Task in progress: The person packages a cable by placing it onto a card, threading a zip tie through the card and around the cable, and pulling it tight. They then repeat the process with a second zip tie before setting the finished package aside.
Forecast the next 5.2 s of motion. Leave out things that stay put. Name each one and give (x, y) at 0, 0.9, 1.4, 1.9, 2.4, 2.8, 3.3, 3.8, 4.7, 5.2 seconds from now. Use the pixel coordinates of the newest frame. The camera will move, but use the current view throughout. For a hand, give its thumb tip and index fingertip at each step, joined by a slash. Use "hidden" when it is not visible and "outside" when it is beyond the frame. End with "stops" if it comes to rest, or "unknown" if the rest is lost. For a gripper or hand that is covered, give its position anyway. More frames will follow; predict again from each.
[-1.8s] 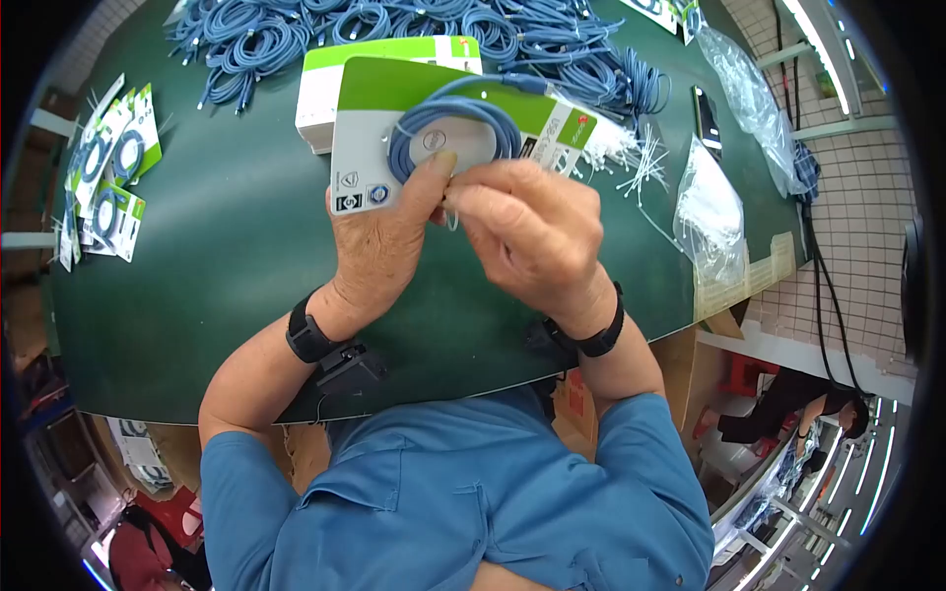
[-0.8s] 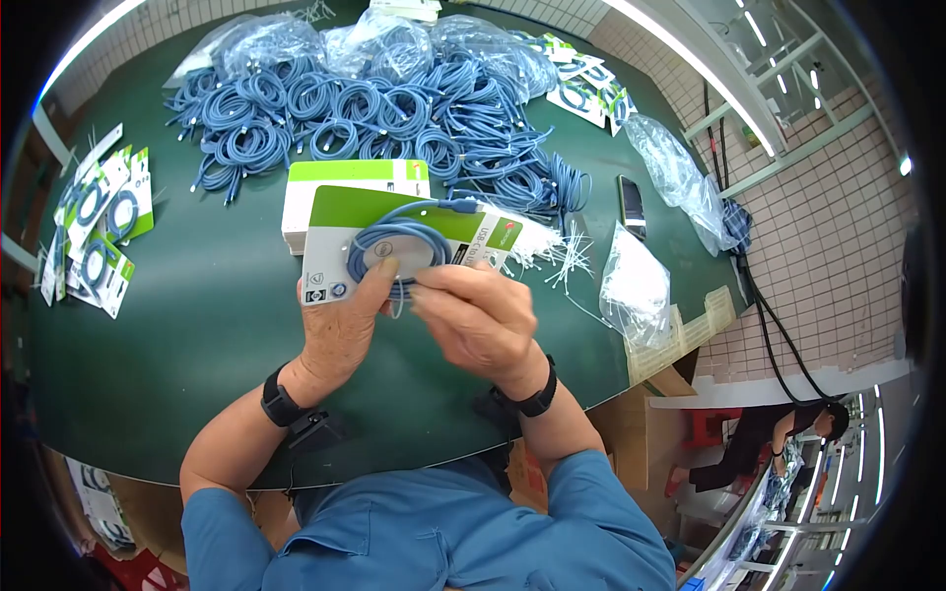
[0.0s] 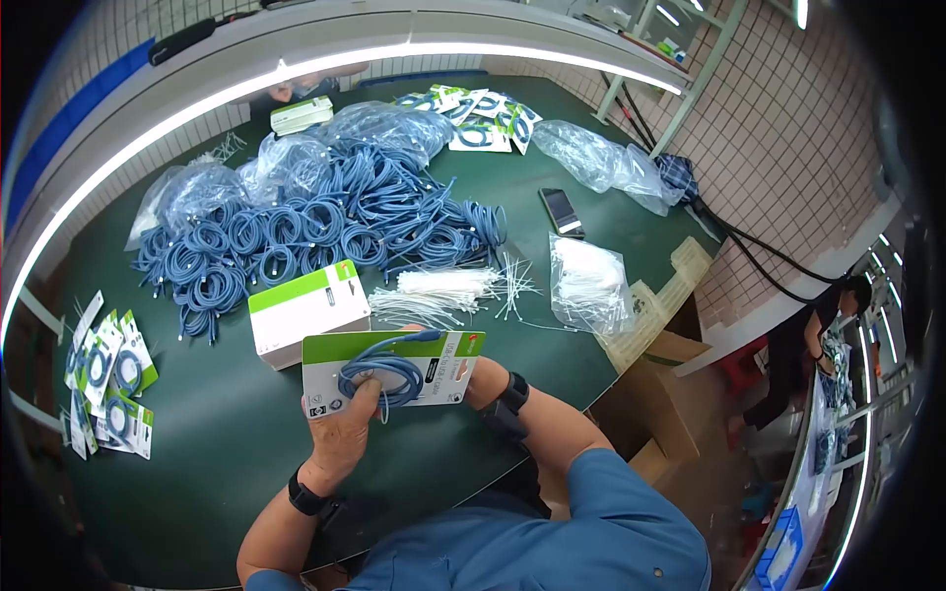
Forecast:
green and white packaging card: (390, 371) (391, 357) (398, 370) (347, 347) (357, 371) (364, 382) (377, 397) (368, 390) (366, 389) (395, 399)
coiled blue cable: (380, 378) (382, 365) (380, 381) (325, 353) (335, 380) (342, 398) (367, 407) (360, 398) (363, 398) (382, 410)
white zip tie: (383, 408) (386, 391) (387, 385) (343, 380) (357, 400) (365, 416) (380, 418) (368, 410) (364, 408) (376, 383)
left hand: (373, 380)/(367, 369) (378, 372)/(369, 352) (387, 386)/(384, 368) (333, 365)/(314, 341) (300, 364)/(274, 335) (330, 388)/(314, 363) (354, 403)/(353, 371) (343, 397)/(343, 374) (346, 394)/(345, 386) (363, 410)/(361, 403)
right hand: (410, 346)/(385, 342) (398, 340)/(386, 320) (400, 328)/(412, 338) (383, 344)/(378, 318) (379, 353)/(373, 307) (380, 366)/(367, 323) (379, 386)/(372, 367) (383, 383)/(387, 371) (378, 387)/(380, 375) (433, 318)/(436, 309)

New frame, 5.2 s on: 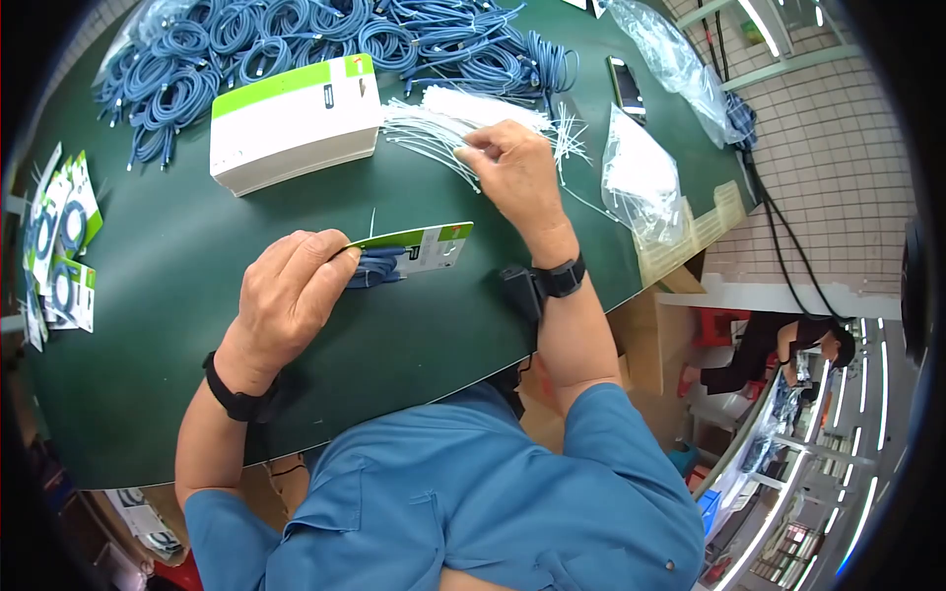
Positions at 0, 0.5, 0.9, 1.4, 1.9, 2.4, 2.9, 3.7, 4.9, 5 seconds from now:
green and white packaging card: (396, 254) (398, 263) (405, 268) (408, 264) (422, 278) (418, 277) (423, 276) (424, 286) (417, 296) (418, 297)
coiled blue cable: (374, 267) (377, 273) (383, 278) (389, 278) (402, 287) (401, 285) (403, 283) (403, 293) (400, 306) (401, 309)
white zip tie: (372, 226) (366, 234) (378, 236) (393, 235) (399, 246) (390, 259) hidden hidden hidden hidden
white zip tie: hidden hidden (462, 178) (458, 154) (455, 172) (397, 206) (393, 207) (386, 250) (392, 281) (392, 282)
left hand: (345, 264)/(346, 255) (346, 273)/(349, 264) (354, 277)/(357, 268) (361, 272)/(366, 265) (366, 282)/(372, 278) (367, 293)/(373, 279) (370, 289)/(374, 276) (372, 289)/(375, 282) (369, 302)/(369, 303) (373, 302)/(370, 303)
right hand: (464, 151)/(471, 140) (452, 154)/(462, 153) (463, 156)/(468, 150) (469, 153)/(467, 132) (456, 146)/(453, 152) (388, 214)/(399, 222) (381, 211)/(392, 222) (376, 252)/(382, 255) (377, 266)/(371, 265) (377, 267)/(369, 265)

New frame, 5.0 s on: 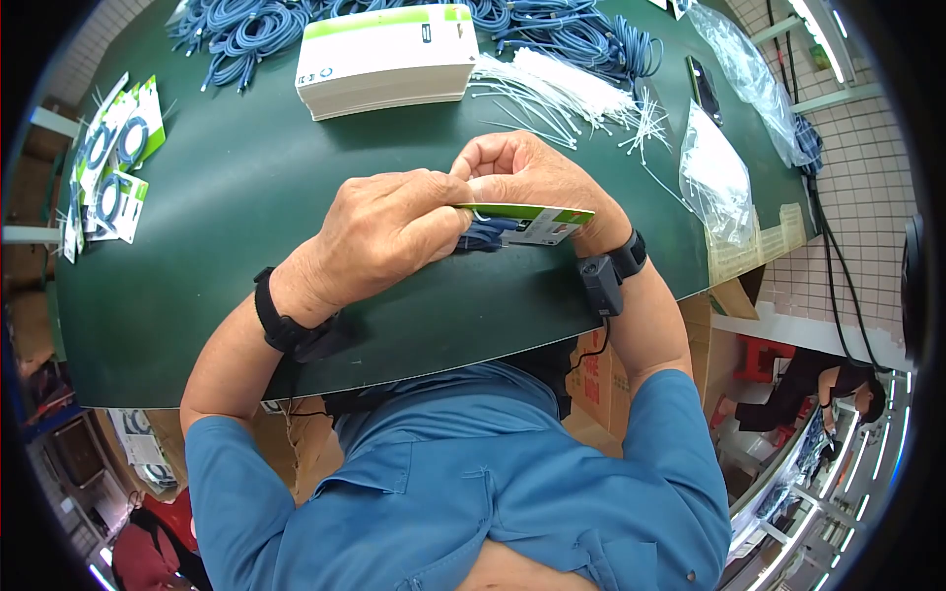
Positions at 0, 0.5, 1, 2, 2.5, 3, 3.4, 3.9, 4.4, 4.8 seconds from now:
green and white packaging card: (503, 225) (466, 228) (458, 250) (449, 222) (452, 233) stops
coiled blue cable: (482, 235) (449, 234) (447, 243) (441, 220) (444, 225) (449, 232) (453, 229) (455, 232) (457, 235) (451, 229)
white zip tie: hidden (456, 255) (461, 253) (459, 246) (465, 254) (469, 261) stops
white zip tie: (475, 210) hidden hidden (444, 150) (451, 150) (450, 153) (451, 152) (447, 155) (446, 152) (450, 167)
left hand: (451, 225)/(451, 219) (433, 205)/(442, 192) (436, 202)/(440, 186) (430, 196)/(426, 183) (430, 203)/(432, 191) (427, 209)/(433, 197) (444, 206)/(443, 194) (446, 209)/(445, 197) (446, 212)/(446, 202) (439, 204)/(440, 192)
right hand: (462, 189)/(452, 190) (503, 127)/(489, 113) (460, 196)/(462, 178) (451, 181)/(457, 162) (452, 196)/(450, 166) (450, 168)/(455, 161) (452, 165)/(460, 157) (450, 161)/(459, 162) (449, 160)/(461, 160) (452, 159)/(440, 146)

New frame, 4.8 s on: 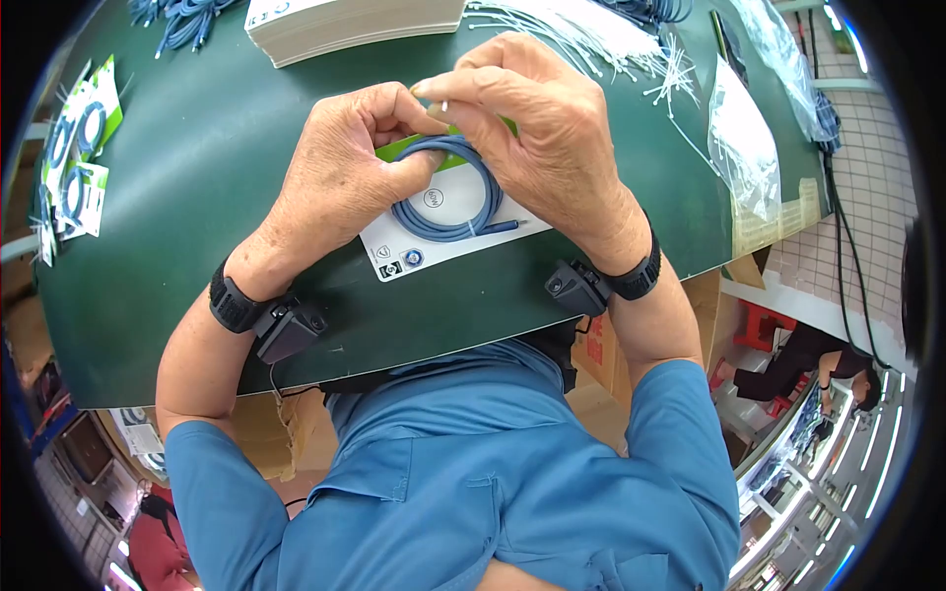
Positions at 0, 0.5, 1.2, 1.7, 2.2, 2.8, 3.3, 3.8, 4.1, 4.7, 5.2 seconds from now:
green and white packaging card: (451, 199) (447, 194) (431, 176) (431, 170) (426, 163) (421, 155) (418, 154) (420, 178) stops
coiled blue cable: (445, 189) (436, 185) (420, 171) (418, 165) (415, 161) (413, 156) (409, 157) (412, 173) stops
white zip tie: (471, 228) (464, 222) (452, 213) (445, 204) hidden hidden hidden (440, 212) stops
white zip tie: (442, 108) (472, 175) (435, 128) (454, 165) (430, 179) (431, 179) (426, 162) (423, 129) stops
left hand: (429, 158)/(430, 142) (417, 153)/(455, 123) (398, 137)/(436, 106) (394, 133)/(428, 103) (390, 130)/(417, 100) (388, 130)/(415, 98) (384, 132)/(416, 106) (390, 139)/(423, 110) stops
right hand: (445, 98)/(428, 79) (469, 159)/(439, 156) (457, 140)/(453, 143) (465, 133)/(468, 108) (440, 178)/(424, 152) (430, 174)/(427, 153) (425, 188)/(436, 158) (434, 145)/(446, 148) (444, 158)/(446, 162) (429, 154)/(451, 161) (429, 155)/(447, 163)

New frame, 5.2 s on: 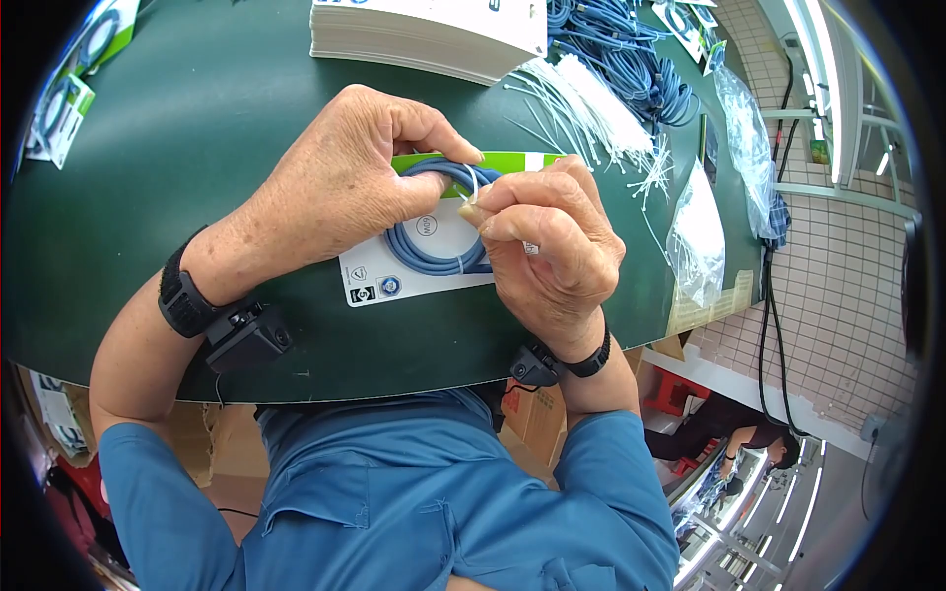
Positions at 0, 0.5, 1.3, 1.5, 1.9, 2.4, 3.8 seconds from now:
green and white packaging card: (446, 226) (453, 237) (504, 240) (500, 241) (500, 260) (511, 269) (500, 115)
coiled blue cable: (439, 217) (444, 227) (471, 235) (467, 234) (471, 254) (473, 258) (466, 143)
white zip tie: (460, 264) (467, 274) (488, 295) (484, 295) (485, 314) (460, 270) hidden
white zip tie: (471, 183) (454, 192) (481, 185) (475, 185) (487, 203) (491, 192) (417, 101)
left hand: (432, 180)/(472, 163) (439, 193)/(477, 178) (456, 181)/(507, 162) (457, 182)/(506, 164) (448, 209)/(506, 192) (450, 247)/(522, 227) (460, 106)/(458, 80)
right hand: (468, 212)/(493, 230) (466, 203)/(460, 189) (532, 191)/(493, 141) (530, 242)/(499, 166) (525, 210)/(513, 159) (523, 178)/(524, 185) (510, 167)/(483, 129)

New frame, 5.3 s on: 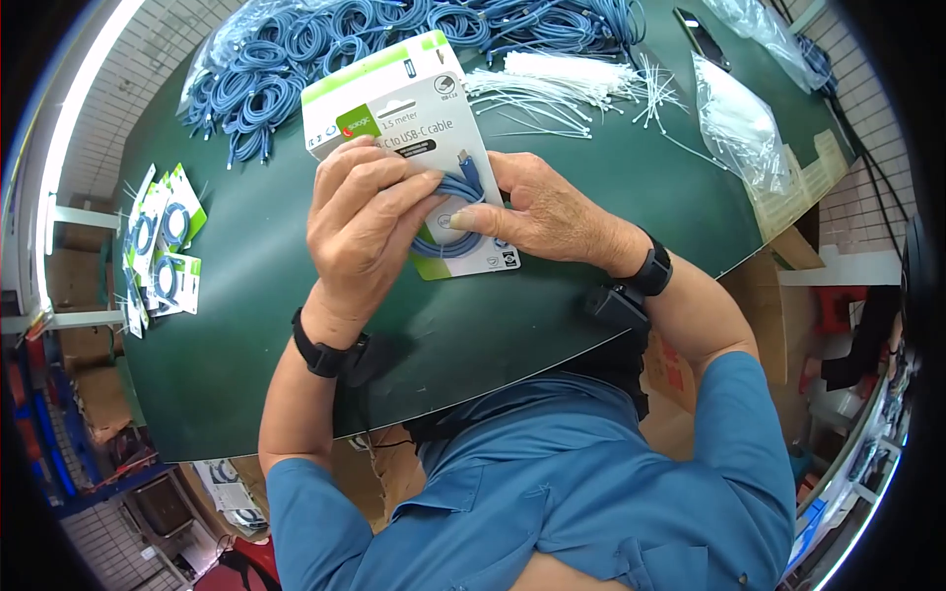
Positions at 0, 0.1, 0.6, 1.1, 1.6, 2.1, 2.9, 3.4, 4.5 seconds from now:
green and white packaging card: (433, 180) (437, 183) (433, 190) (451, 140) (471, 152) (481, 160) (470, 165) (474, 169) (398, 201)
coiled blue cable: (445, 214) (448, 217) (439, 219) (454, 168) (473, 176) (480, 187) (470, 188) (472, 194) (415, 221)
white zip tie: hidden hidden hidden (411, 162) (431, 171) (439, 182) (427, 180) (435, 186) (385, 227)
left hand: (432, 195)/(428, 178) (436, 195)/(431, 183) (421, 193)/(412, 182) (420, 179)/(398, 148) (458, 198)/(463, 188) (466, 208)/(473, 198) (454, 200)/(468, 198) (458, 209)/(465, 197) (424, 213)/(383, 152)
right hand: (453, 224)/(436, 185) (453, 225)/(437, 186) (450, 219)/(437, 186) (474, 158)/(456, 135) (499, 120)/(468, 133) (478, 147)/(470, 128) (466, 179)/(464, 132) (481, 156)/(480, 107) (444, 219)/(420, 179)

